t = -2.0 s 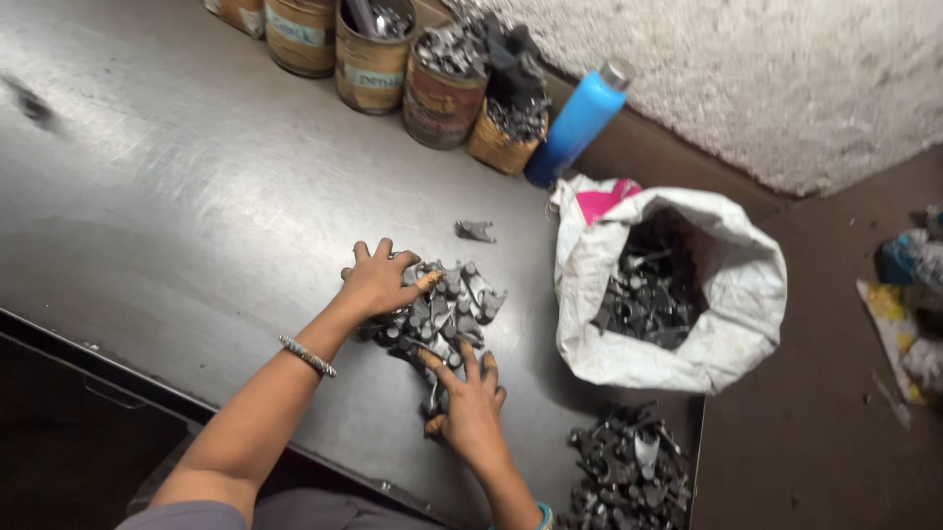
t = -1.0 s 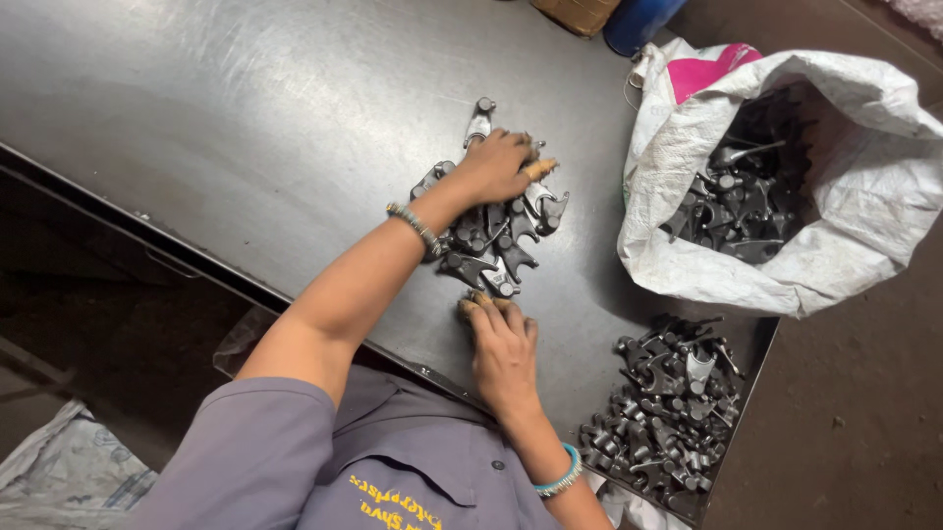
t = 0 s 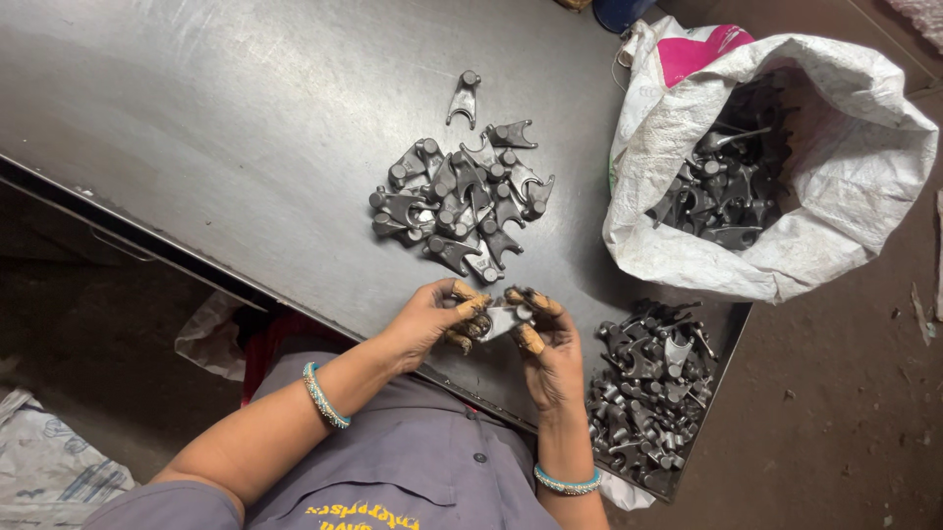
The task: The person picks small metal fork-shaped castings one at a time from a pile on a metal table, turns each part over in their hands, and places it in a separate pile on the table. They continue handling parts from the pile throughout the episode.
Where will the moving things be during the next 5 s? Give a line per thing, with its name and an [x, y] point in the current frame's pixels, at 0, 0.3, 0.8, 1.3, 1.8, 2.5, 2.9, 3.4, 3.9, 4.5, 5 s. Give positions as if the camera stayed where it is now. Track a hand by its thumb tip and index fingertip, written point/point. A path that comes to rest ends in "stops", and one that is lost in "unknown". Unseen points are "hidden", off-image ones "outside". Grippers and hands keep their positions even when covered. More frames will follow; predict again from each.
metal fork casting: [504, 318] [501, 307] [510, 321] [718, 503] hidden hidden hidden hidden hidden hidden hidden
metal fork casting: hidden hidden hidden [424, 259] [429, 265] [474, 293] [493, 329] [696, 421] hidden hidden hidden
metal fork casting: [485, 265] [485, 265] [485, 265] [485, 265] [485, 265] [485, 265] [484, 273] [486, 282] [492, 307] [490, 303] [522, 304]
left hand: [475, 303]/[478, 304] [471, 288]/[478, 294] [477, 304]/[472, 279] [407, 283]/[415, 248] [422, 291]/[408, 266] [436, 263]/[432, 249] [458, 278]/[458, 254] [470, 300]/[483, 268] [477, 280]/[479, 256] [462, 273]/[465, 242] [495, 297]/[504, 271]
right hand: [526, 331]/[537, 304] [524, 318]/[516, 305] [521, 336]/[526, 326] [705, 487]/[718, 505] [702, 510]/[709, 529] [462, 318]/[500, 289] [489, 348]/[528, 324] [660, 398]/[684, 398] [691, 507]/[708, 529] [486, 324]/[511, 289] [543, 322]/[539, 309]

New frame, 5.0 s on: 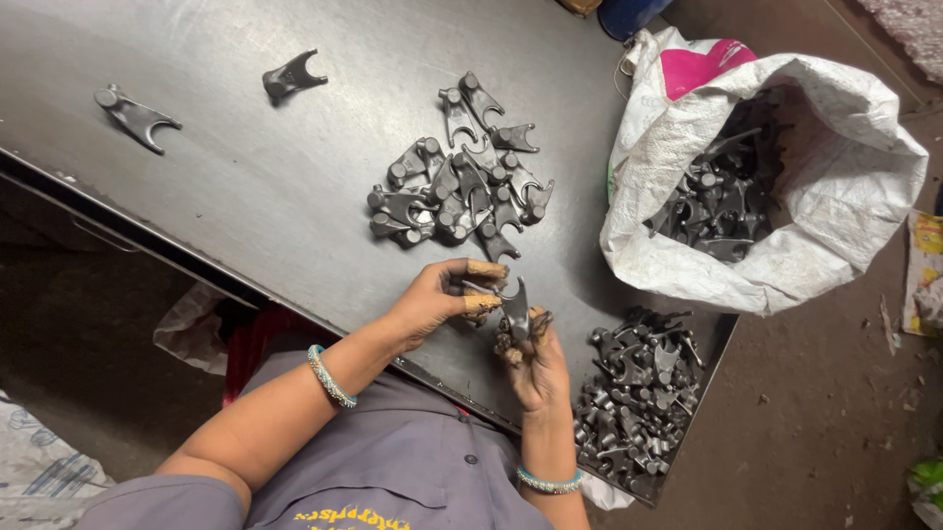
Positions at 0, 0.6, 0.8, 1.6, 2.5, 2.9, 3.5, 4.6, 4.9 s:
metal fork casting: [516, 309] [532, 310] [737, 175] hidden hidden hidden hidden hidden hidden
metal fork casting: [136, 118] [136, 118] [151, 115] [336, 142] hidden hidden hidden hidden hidden
metal fork casting: [292, 77] [292, 77] [292, 77] [377, 131] hidden hidden hidden hidden hidden
metal fork casting: [498, 243] [498, 243] [498, 243] [515, 307] hidden hidden hidden hidden hidden
metal fork casting: hidden hidden hidden hidden hidden [471, 278] [535, 318] hidden hidden
metal fork casting: hidden hidden hidden hidden hidden hidden hidden [414, 287] [167, 298]
left hand: [489, 301]/[499, 275] [430, 245]/[415, 224] [264, 160]/[170, 80] [340, 173]/[384, 111] [389, 274]/[388, 180] [405, 292]/[391, 198] [466, 324]/[440, 241] [419, 267]/[420, 271] [207, 285]/[188, 297]
right hand: [534, 327]/[530, 313] [566, 310]/[558, 298] [595, 264]/[609, 239] [491, 317]/[519, 297] [528, 257]/[543, 219] [455, 295]/[482, 287] [550, 327]/[550, 315] [505, 318]/[536, 279] [502, 301]/[526, 247]

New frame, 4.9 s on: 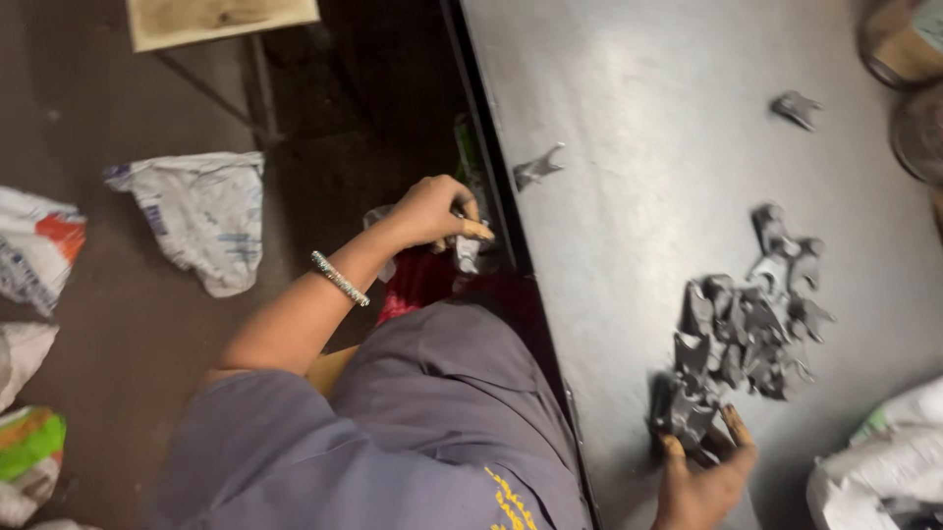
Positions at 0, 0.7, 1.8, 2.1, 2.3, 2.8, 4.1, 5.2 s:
metal fork casting: [704, 430] [728, 477] [643, 441] [681, 475] outside hidden hidden hidden
metal fork casting: [538, 168] [538, 168] [538, 168] [538, 168] [518, 174] [594, 292] hidden hidden
metal fork casting: [796, 107] [796, 107] [796, 107] [796, 107] [796, 107] [796, 107] [809, 117] [783, 200]
metal fork casting: hidden hidden hidden hidden hidden hidden [673, 413] [668, 435]
left hand: [489, 234]/[468, 230] [441, 169]/[432, 163] [647, 407]/[642, 413] [592, 264]/[601, 218] [517, 174]/[528, 119] [588, 297]/[597, 256] [805, 167]/[836, 125] [686, 103]/[640, 41]
right hand: [661, 433]/[726, 413] [697, 475]/[759, 490] [653, 469]/[641, 451] [700, 499]/[688, 493] outside [633, 422]/[677, 432] [653, 417]/[676, 428] [648, 447]/[698, 447]

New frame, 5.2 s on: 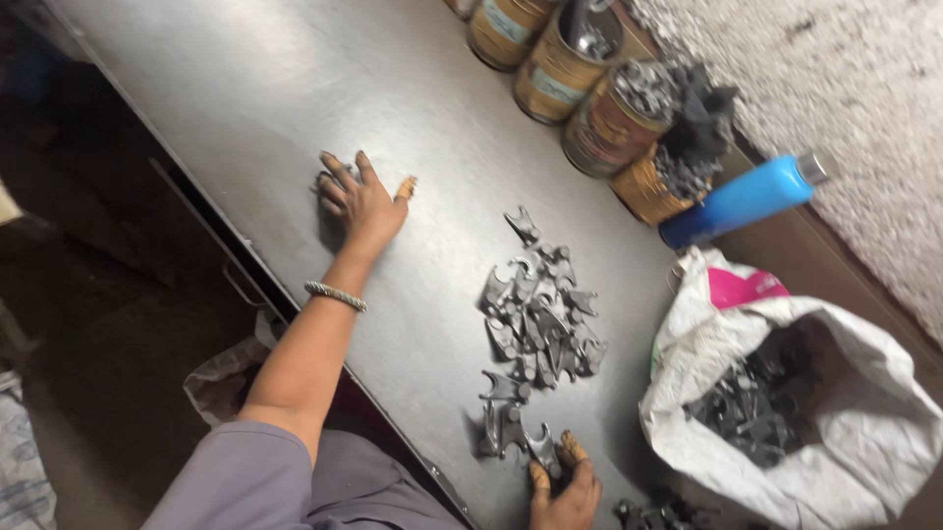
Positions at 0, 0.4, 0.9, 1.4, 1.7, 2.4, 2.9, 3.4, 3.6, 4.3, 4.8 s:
metal fork casting: [542, 448] [551, 461] [542, 471] [528, 473] [524, 464] [555, 451] hidden hidden hidden hidden hidden
metal fork casting: [511, 430] [511, 430] [511, 430] [511, 430] [511, 430] [511, 430] [505, 451] [250, 427] [222, 415] hidden hidden
metal fork casting: hidden hidden hidden hidden hidden hidden hidden [513, 440] [514, 442] [530, 427] [529, 427]
left hand: [420, 180]/[363, 146] [553, 222]/[537, 192] [516, 302]/[510, 288] [509, 443]/[517, 440] [496, 435]/[504, 438] [486, 441]/[501, 406] [495, 438]/[494, 437] [274, 425]/[248, 411] [244, 405]/[222, 393] [214, 382]/[198, 379] [267, 446]/[267, 424]
right hand: [533, 467]/[566, 443] [549, 477]/[579, 462] [548, 499]/[589, 476] [546, 497]/[568, 474] [553, 484]/[536, 468] [556, 478]/[560, 462] [502, 480]/[516, 455] [497, 444]/[524, 422] [497, 447]/[527, 424] [512, 433]/[537, 426] [510, 431]/[534, 426]

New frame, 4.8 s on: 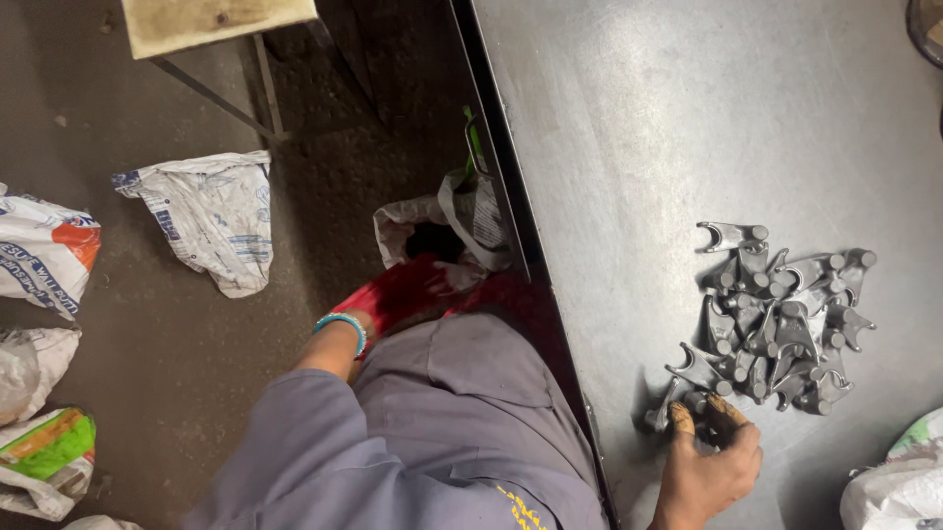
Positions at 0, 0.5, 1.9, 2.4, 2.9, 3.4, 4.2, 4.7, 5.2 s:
metal fork casting: [703, 417] [703, 441] [685, 489] outside hidden hidden hidden hidden hidden
metal fork casting: [698, 368] [698, 368] [698, 368] [698, 368] [671, 424] outside hidden hidden hidden
metal fork casting: [662, 408] [662, 408] [662, 408] [662, 408] [662, 408] [662, 408] [662, 408] [660, 451] [680, 459]
left hand: [445, 303]/[449, 283] [429, 208]/[427, 196] [616, 344]/[702, 289] [615, 380]/[688, 309] [600, 391]/[672, 318] [593, 394]/[666, 312] [608, 377]/[670, 306] [666, 379]/[722, 295] [675, 374]/[700, 321]
right hand: [678, 409]/[709, 419] [676, 428]/[716, 435] [692, 511]/[693, 482] outside/[766, 511] [664, 440]/[712, 431] outside outside [624, 449]/[681, 458] [651, 467]/[679, 465]

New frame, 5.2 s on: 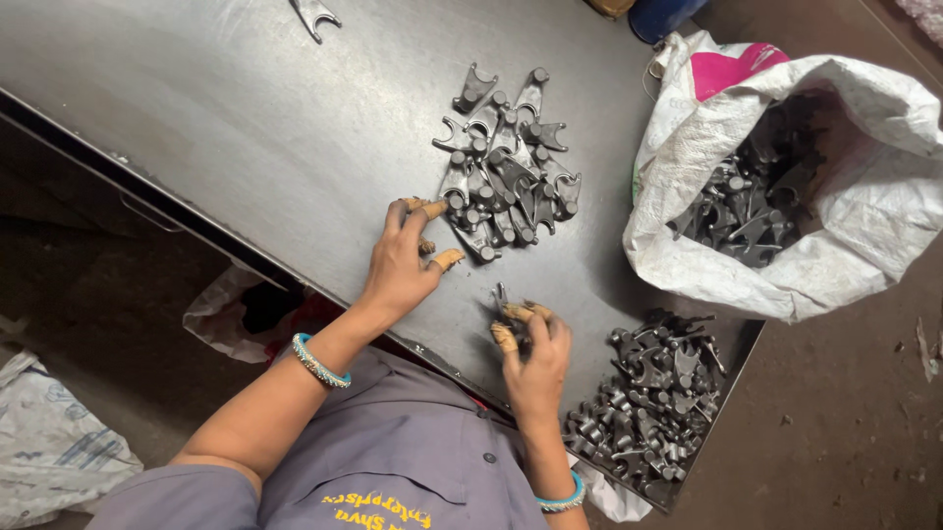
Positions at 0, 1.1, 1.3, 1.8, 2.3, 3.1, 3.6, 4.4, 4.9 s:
metal fork casting: hidden hidden hidden hidden [205, 47] [364, 42] [421, 108] hidden hidden
metal fork casting: hidden hidden hidden hidden [500, 258] [496, 256] [523, 314] [530, 331] hidden
left hand: [458, 254]/[442, 202] [487, 288]/[503, 283] [494, 300]/[499, 296] [491, 298]/[487, 291] [320, 134]/[229, 55] [479, 42]/outside [471, 149]/[462, 109] [486, 299]/[484, 255] [461, 319]/[463, 269]
right hand: [499, 334]/[514, 315] [525, 334]/[531, 321] [540, 337]/[523, 324] [545, 319]/[530, 320] [491, 265]/[511, 225] [476, 255]/[491, 229] [511, 326]/[557, 307] [556, 338]/[543, 334] [534, 292]/[536, 251]

